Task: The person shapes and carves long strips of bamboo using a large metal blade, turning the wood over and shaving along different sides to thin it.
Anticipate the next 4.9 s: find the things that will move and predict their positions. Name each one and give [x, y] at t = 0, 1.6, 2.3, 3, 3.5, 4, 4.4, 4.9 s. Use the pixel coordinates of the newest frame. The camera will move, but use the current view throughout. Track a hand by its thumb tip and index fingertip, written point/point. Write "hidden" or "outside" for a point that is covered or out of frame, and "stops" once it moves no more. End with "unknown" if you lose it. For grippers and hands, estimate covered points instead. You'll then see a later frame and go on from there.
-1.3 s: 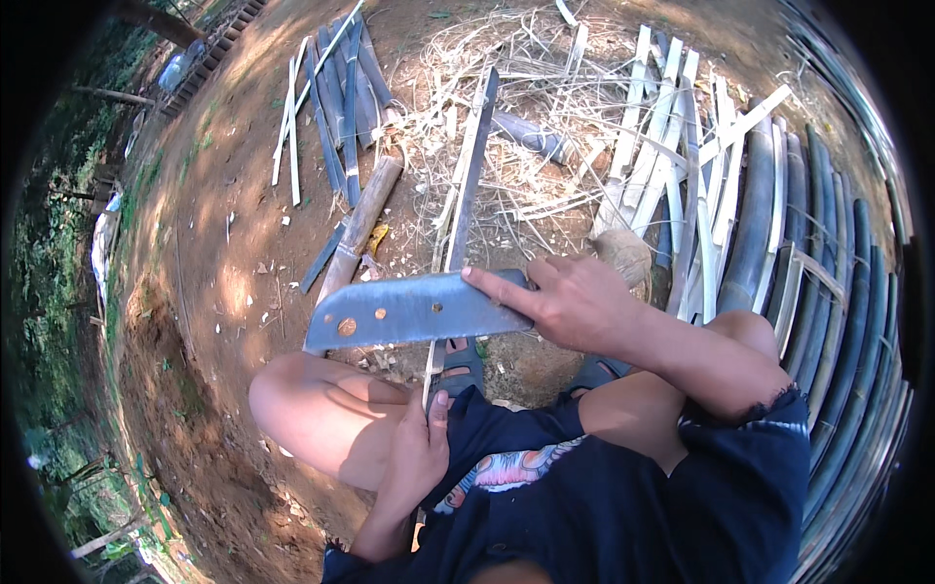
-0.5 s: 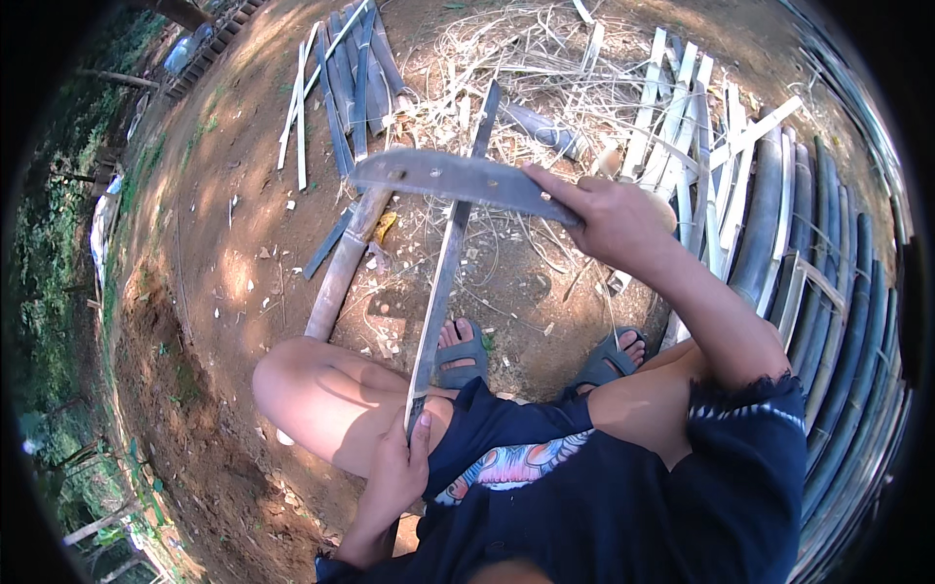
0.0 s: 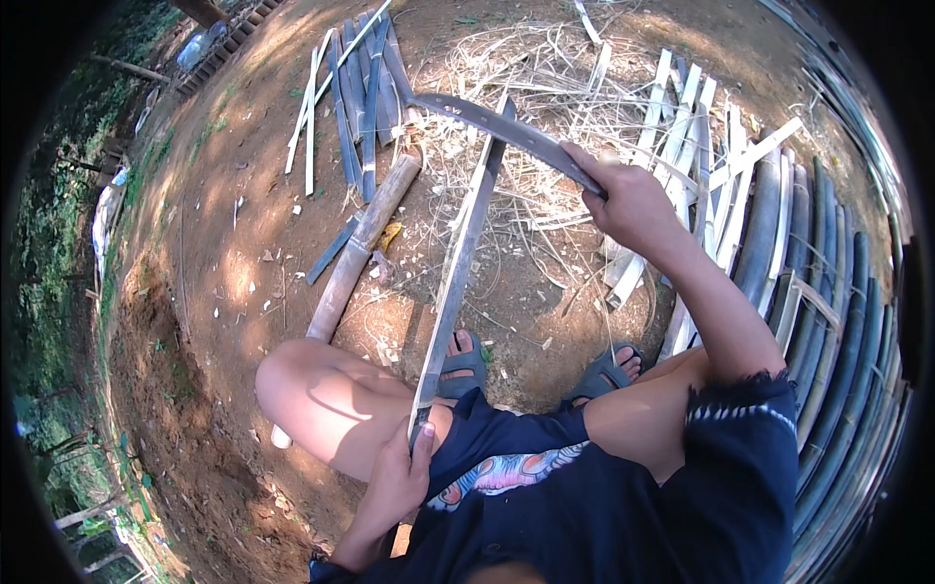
large metal machete with wooden handle: [541, 147] [556, 147] [580, 160] [605, 278] [651, 163] [569, 178] [548, 191] [642, 198]
bamboo strip with dark outer skin: [454, 285] [440, 295] [309, 240] [279, 134] [315, 117] stops
left hand: [429, 429]/[430, 433] [420, 450]/[413, 441] [272, 361]/[323, 370] [249, 180]/[226, 171] [633, 457]/[653, 443] [690, 467]/[696, 446] [679, 472]/[674, 453] [638, 453]/[606, 455]
right hand: [587, 192]/[567, 145] [604, 192]/[581, 138] [608, 205]/[605, 184] [643, 322]/[642, 287] [689, 211]/[692, 183] [585, 223]/[586, 211] [568, 208]/[576, 199] [673, 233]/[679, 217]

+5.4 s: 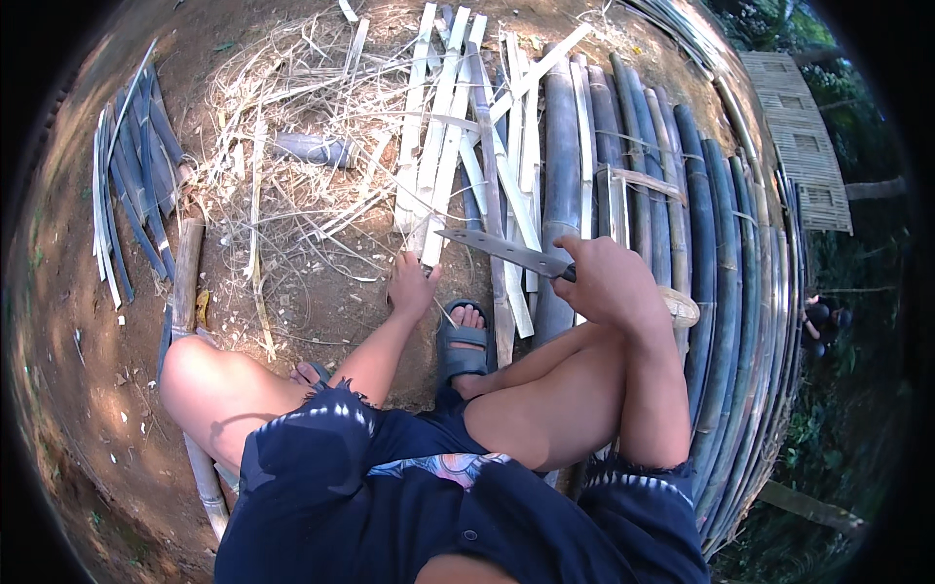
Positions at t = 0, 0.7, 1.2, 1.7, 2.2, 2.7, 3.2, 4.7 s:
large metal machete with wooden handle: [533, 261] [487, 163] [489, 95] [438, 117] [432, 50] [459, 57] [470, 57] [483, 52]
thick pale bamboo strip: [437, 131] [410, 129] [362, 141] [368, 216] [340, 108] [385, 105] [386, 116] [379, 108]
left hand: [432, 274]/[412, 264] [364, 217]/[346, 200] [286, 210]/[286, 249] [321, 467]/[335, 476] [345, 420]/[338, 418] [360, 431]/[315, 407] [276, 428]/[231, 394] [254, 384]/[232, 365]
right hand: [564, 286]/[564, 250] [517, 189]/[527, 188] [485, 100]/[485, 116] [399, 118]/[413, 128] [381, 51]/[381, 63] [403, 88]/[406, 73] [414, 78]/[423, 62] [421, 64]/[431, 55]

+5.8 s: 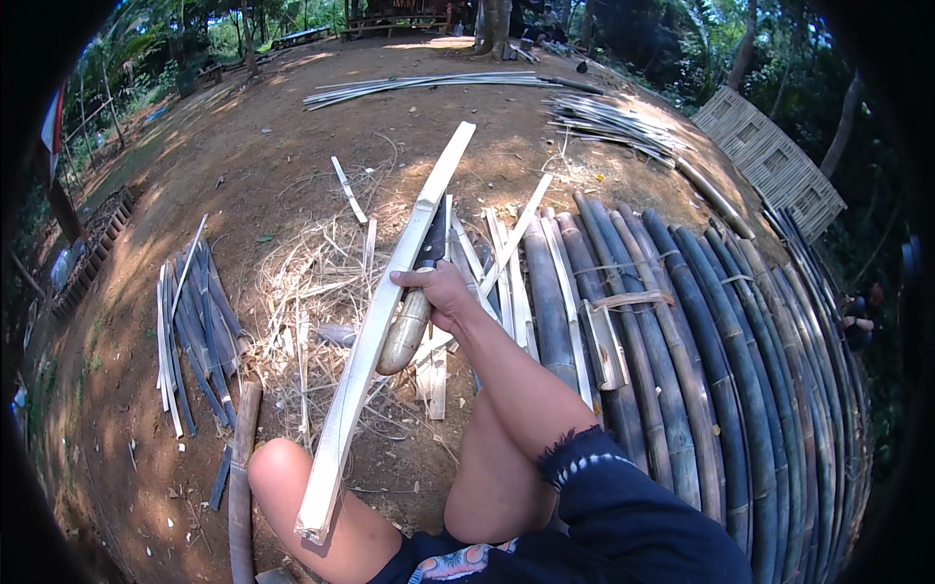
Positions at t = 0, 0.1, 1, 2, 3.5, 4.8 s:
large metal machete with wooden handle: [431, 253] [430, 252] [417, 255] [305, 329] [371, 368] [240, 423]
thick pale bamboo strip: [381, 307] [380, 307] [374, 313] [220, 318] [190, 369] [183, 407]
left hand: [295, 492]/[287, 488] [295, 493]/[288, 489] [300, 508]/[298, 510] [150, 260]/[173, 243] [118, 314]/[130, 331] [88, 391]/[115, 407]
right hand: [393, 275]/[398, 266] [392, 277]/[397, 267] [381, 285]/[389, 269] [329, 394]/[314, 338] [384, 396]/[384, 384] [287, 479]/[271, 434]

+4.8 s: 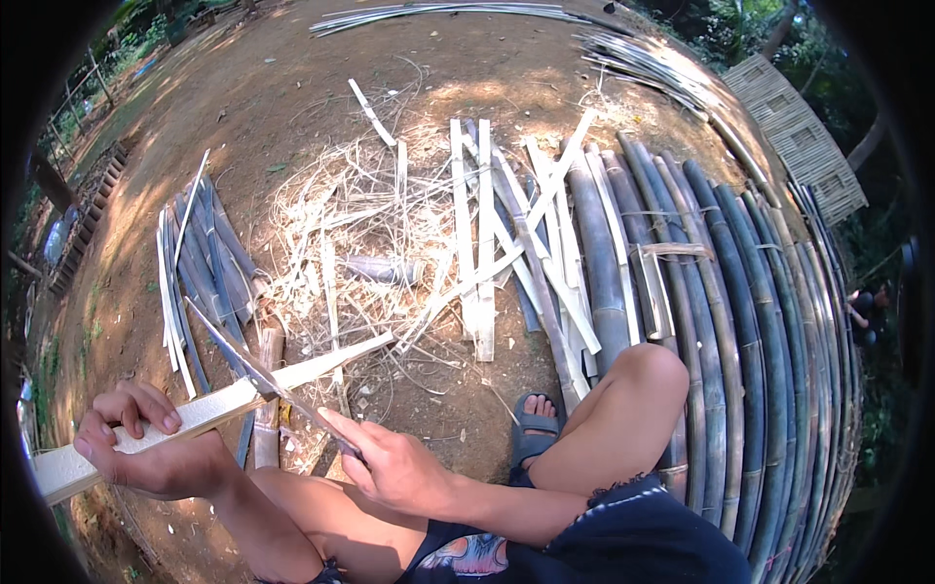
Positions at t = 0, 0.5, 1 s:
large metal machete with wooden handle: [285, 397] [310, 386] [305, 395]
left hand: [80, 425]/[121, 431] [83, 416]/[139, 422] [77, 405]/[121, 415]
right hand: [349, 458]/[328, 408] [373, 439]/[356, 391] [359, 443]/[332, 397]

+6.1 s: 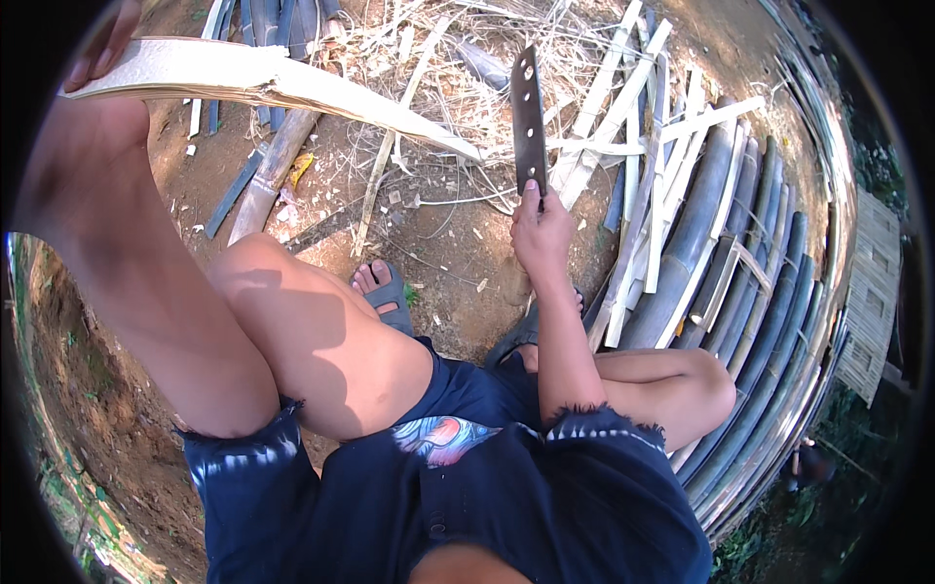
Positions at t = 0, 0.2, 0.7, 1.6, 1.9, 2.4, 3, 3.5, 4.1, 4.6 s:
large metal machete with wooden handle: [530, 153] [532, 134] [509, 196] [425, 169] [454, 182] [438, 175] [397, 157] [479, 186] [422, 156] [395, 149]
thick pale bamboo strip: hidden hidden [207, 91] [155, 145] [147, 152] [165, 141] [168, 126] [159, 105] [184, 71] [178, 114]
right hand: [528, 184]/[524, 201] [512, 187]/[514, 193] [505, 216]/[506, 226] [443, 282]/[455, 207] [450, 267]/[464, 207] [455, 264]/[459, 216] [447, 250]/[452, 207] [475, 240]/[478, 227] [452, 258]/[457, 202] [444, 316]/[460, 214]

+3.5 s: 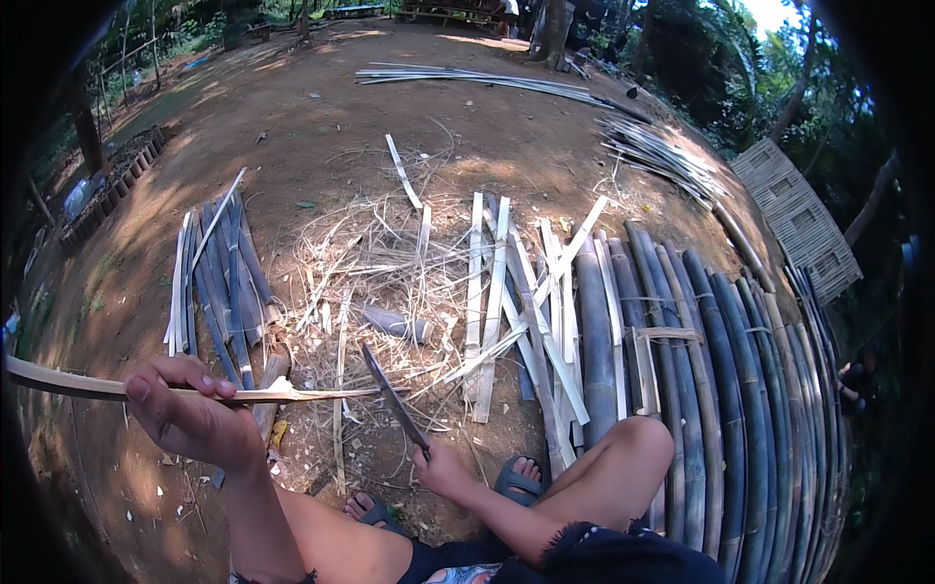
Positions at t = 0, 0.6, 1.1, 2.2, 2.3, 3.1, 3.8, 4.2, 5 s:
large metal machete with wooden handle: [402, 416] [345, 408] [320, 407] [338, 428] [339, 428] [361, 417] [361, 398] [312, 416] [340, 379]
thick pale bamboo strip: [241, 396] [234, 381] [248, 400] [234, 432] [234, 431] [258, 437] [257, 418] [254, 421] [242, 457]
left hand: [125, 387]/[176, 390] [121, 358]/[154, 344] [144, 392]/[169, 350] [47, 451]/[61, 329] unknown
right hand: [413, 454]/[414, 445] [385, 463]/[375, 429] [373, 483]/[358, 429] [385, 481]/[370, 444] [386, 481]/[371, 445] [390, 469]/[380, 431] [396, 459]/[388, 422] [365, 482]/[349, 424] [379, 449]/[366, 394]

